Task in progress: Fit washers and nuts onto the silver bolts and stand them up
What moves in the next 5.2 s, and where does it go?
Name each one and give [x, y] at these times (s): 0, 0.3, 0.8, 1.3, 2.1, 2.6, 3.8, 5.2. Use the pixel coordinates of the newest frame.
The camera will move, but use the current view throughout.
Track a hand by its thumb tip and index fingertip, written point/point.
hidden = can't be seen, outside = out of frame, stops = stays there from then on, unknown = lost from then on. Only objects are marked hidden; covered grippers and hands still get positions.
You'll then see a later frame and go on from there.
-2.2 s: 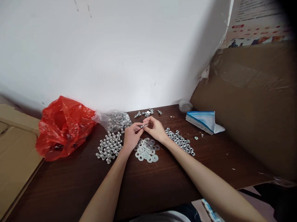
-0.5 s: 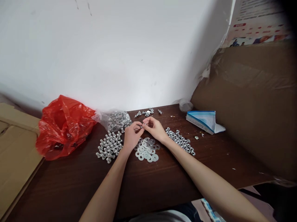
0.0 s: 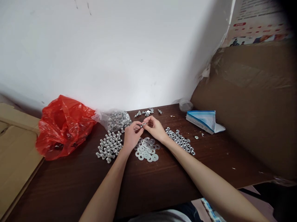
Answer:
left hand: [143, 129]/[143, 126] [144, 129]/[143, 125] [143, 129]/[143, 125] [143, 129]/[142, 125] [143, 129]/[142, 128] [142, 129]/[141, 126] [142, 127]/[142, 125] [141, 125]/[140, 120]

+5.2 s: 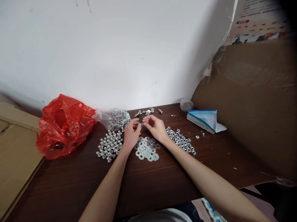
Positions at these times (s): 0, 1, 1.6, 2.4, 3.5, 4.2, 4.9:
silver bolt with washer and nut: [142, 124] [145, 127] [145, 126] [146, 126] [144, 114] stops
silver bolt: [123, 129] [123, 129] [123, 129] [123, 129] [123, 129] [122, 130] [130, 123]
left hand: [142, 124]/[140, 120] [140, 126]/[142, 124] [140, 126]/[142, 124] [140, 126]/[143, 124] [140, 126]/[143, 125] [124, 130]/[123, 127] [133, 123]/[134, 121]
right hand: [144, 123]/[144, 120] [148, 128]/[143, 127] [148, 127]/[143, 125] [154, 126]/[148, 130] [146, 139]/[144, 140] [146, 135]/[145, 137] [146, 140]/[143, 138]

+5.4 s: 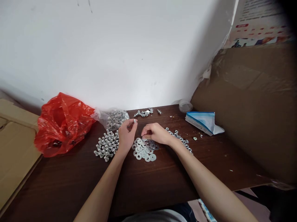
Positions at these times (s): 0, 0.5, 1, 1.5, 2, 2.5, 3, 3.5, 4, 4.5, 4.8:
silver bolt: [134, 121] [138, 123] [141, 125] [140, 125] [141, 126] [142, 128] [141, 128] [140, 126] [136, 124] [138, 124] [145, 127]
flat silver washer: [143, 137] [143, 131] [143, 125] [141, 125] [143, 126] [143, 128] [142, 128] hidden hidden hidden hidden
silver hex nut: hidden hidden hidden hidden hidden hidden hidden [161, 139] [161, 139] [157, 137] [152, 129]
left hand: [137, 123]/[137, 121] [139, 125]/[141, 123] [142, 126]/[145, 126] [142, 127]/[142, 124] [145, 130]/[143, 123] [146, 131]/[145, 125] [145, 131]/[145, 125] [142, 126]/[144, 126] [135, 124]/[139, 125] [138, 125]/[142, 124] [144, 128]/[148, 125]
right hand: [144, 137]/[143, 138] [145, 130]/[141, 130] [145, 123]/[143, 123] [144, 125]/[141, 126] [144, 123]/[142, 124] [144, 126]/[143, 126] [145, 126]/[143, 125] [159, 124]/[157, 125] [162, 139]/[158, 135] [159, 138]/[156, 138] [153, 130]/[152, 130]

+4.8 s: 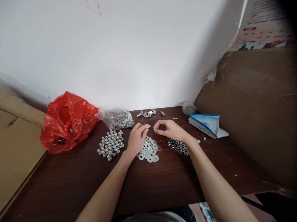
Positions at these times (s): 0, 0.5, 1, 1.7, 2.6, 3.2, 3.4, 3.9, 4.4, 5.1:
silver hex nut: [155, 129] [150, 128] stops
right hand: [156, 130]/[155, 130] [151, 129]/[149, 128] [149, 127]/[149, 128] [148, 127]/[150, 129] [149, 124]/[155, 133] [149, 127]/[153, 132] [149, 125]/[155, 133] [148, 128]/[153, 132] [148, 128]/[152, 131] [149, 125]/[156, 135]

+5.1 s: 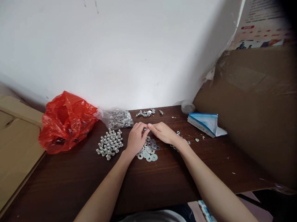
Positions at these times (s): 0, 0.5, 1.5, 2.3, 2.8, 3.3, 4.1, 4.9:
right hand: [148, 124]/[154, 135] [147, 125]/[154, 134] [147, 127]/[151, 131] [147, 128]/[149, 130] [149, 124]/[153, 133] [148, 126]/[151, 130] [148, 125]/[152, 132] [148, 126]/[152, 134]

